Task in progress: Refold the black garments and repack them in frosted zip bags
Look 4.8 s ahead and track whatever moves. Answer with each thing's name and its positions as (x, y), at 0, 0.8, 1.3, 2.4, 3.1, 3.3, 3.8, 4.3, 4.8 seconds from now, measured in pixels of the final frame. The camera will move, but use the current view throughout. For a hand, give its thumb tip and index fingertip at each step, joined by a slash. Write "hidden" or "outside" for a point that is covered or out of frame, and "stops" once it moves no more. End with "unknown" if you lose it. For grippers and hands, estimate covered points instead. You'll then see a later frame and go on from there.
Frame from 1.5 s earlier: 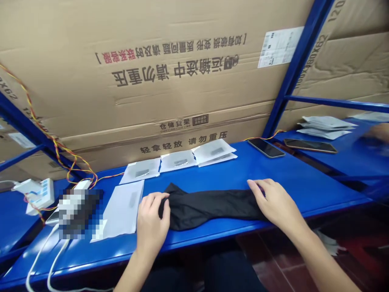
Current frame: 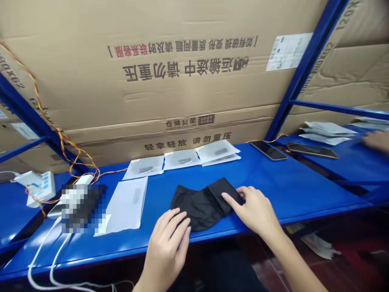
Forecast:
black garment: (205, 204) (191, 209) (191, 215) (183, 234) hidden hidden hidden hidden (209, 206)
frosted zip bag: (125, 206) (125, 206) (124, 203) (196, 196) (155, 210) (181, 206) (190, 213) (191, 208) (194, 205)
left hand: (185, 229)/(194, 221) (167, 226)/(174, 217) (143, 207)/(139, 202) (184, 222)/(197, 197) (167, 232)/(195, 194) (163, 229)/(183, 203) (169, 234)/(180, 214) (183, 234)/(188, 226) (186, 241)/(193, 236)
right hand: (227, 192)/(236, 195) (183, 241)/(171, 219) (184, 247)/(177, 215) (194, 240)/(179, 225) (175, 215)/(164, 204) (194, 214)/(178, 205) (211, 228)/(196, 219) (212, 212)/(203, 209) (202, 246)/(191, 241)

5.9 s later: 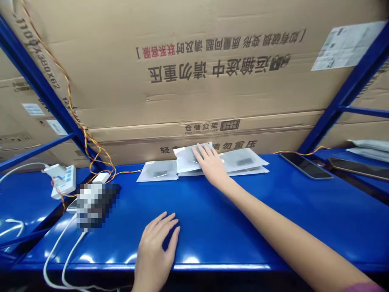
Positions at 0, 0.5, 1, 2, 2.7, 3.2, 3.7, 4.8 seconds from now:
frosted zip bag: (158, 170) (162, 168) (182, 218) (185, 213) (187, 217) (188, 227) (181, 214) (156, 197)
black garment: hidden hidden hidden hidden hidden (193, 218) (227, 194) (238, 202)
left hand: (176, 229)/(179, 221) (165, 188)/(165, 184) (192, 201)/(188, 209) (189, 177)/(184, 186) (188, 176)/(185, 184) (194, 177)/(193, 186) (180, 175)/(175, 184) (217, 216)/(218, 208)
right hand: (203, 164)/(193, 152) (201, 177)/(197, 175) (191, 185)/(195, 193) (200, 229)/(211, 239) (197, 214)/(201, 217) (183, 212)/(191, 210) (229, 191)/(230, 190) (230, 205)/(225, 199)

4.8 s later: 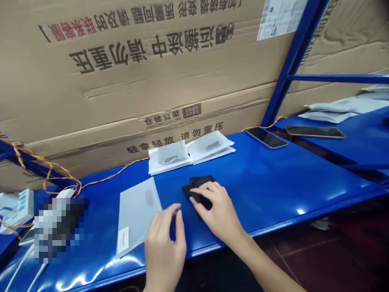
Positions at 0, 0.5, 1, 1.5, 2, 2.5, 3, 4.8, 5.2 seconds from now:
black garment: (201, 191) (225, 189) (196, 201) (192, 194) (200, 210) (199, 211) (206, 226) (200, 232) (195, 208)
left hand: (179, 212)/(180, 204) (208, 205)/(213, 192) (171, 212)/(164, 200) (161, 195)/(160, 198) (157, 251)/(170, 241) (171, 232)/(174, 232) (175, 200)/(178, 201) (145, 284)/(162, 268) (156, 205)/(157, 202)
right hand: (194, 196)/(189, 191) (253, 175)/(255, 168) (222, 178)/(223, 168) (223, 172)/(227, 170) (268, 214)/(271, 227) (245, 209)/(242, 208) (235, 183)/(229, 183) (275, 238)/(253, 232) (235, 192)/(235, 183)

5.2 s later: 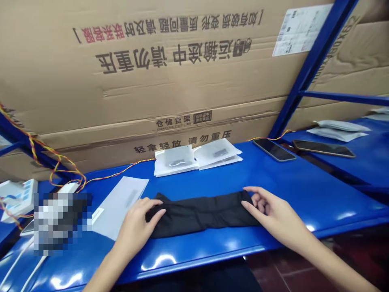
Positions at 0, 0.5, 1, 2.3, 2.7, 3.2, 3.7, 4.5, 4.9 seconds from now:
frosted zip bag: (120, 204) (120, 204) (120, 204) (120, 204) (118, 201) (154, 205) (193, 197) (156, 201) (169, 202)
black garment: (201, 213) (199, 212) (204, 212) (175, 225) (183, 235) (242, 219) (187, 246) hidden hidden
left hand: (162, 207)/(162, 204) (208, 241)/(204, 209) (213, 261)/(208, 225) (139, 263)/(142, 263) (125, 212)/(130, 202) (143, 227)/(160, 213) (178, 230)/(200, 206) (164, 216)/(192, 189) (158, 223)/(175, 202)
right hand: (243, 201)/(242, 192) (235, 189)/(242, 194) (230, 175)/(233, 171) (159, 254)/(157, 242) (171, 279)/(167, 227) (244, 213)/(244, 195) (195, 240)/(177, 227) (180, 204)/(171, 200) (183, 211)/(171, 203)

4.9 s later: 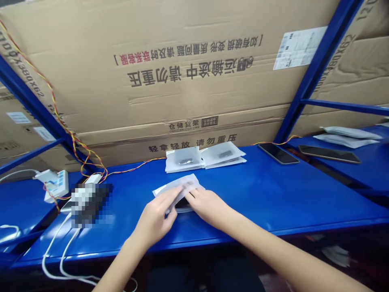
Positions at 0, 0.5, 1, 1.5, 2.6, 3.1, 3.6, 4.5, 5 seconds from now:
frosted zip bag: (179, 191) (189, 199) (190, 198) (183, 203) (148, 166) stops
left hand: (171, 205)/(185, 188) (175, 222)/(181, 212) (179, 230)/(186, 225) (155, 229)/(165, 229) (160, 173)/(165, 170) (193, 206)/(204, 184) (195, 200)/(206, 185) (195, 201)/(195, 177) (195, 203)/(196, 177)
right hand: (191, 199)/(181, 192) (198, 212)/(192, 211) (192, 228)/(188, 226) (215, 197)/(212, 198) (186, 182)/(184, 183) (181, 207)/(171, 181) (178, 202)/(173, 181) (182, 192)/(179, 172) (183, 197)/(177, 172)

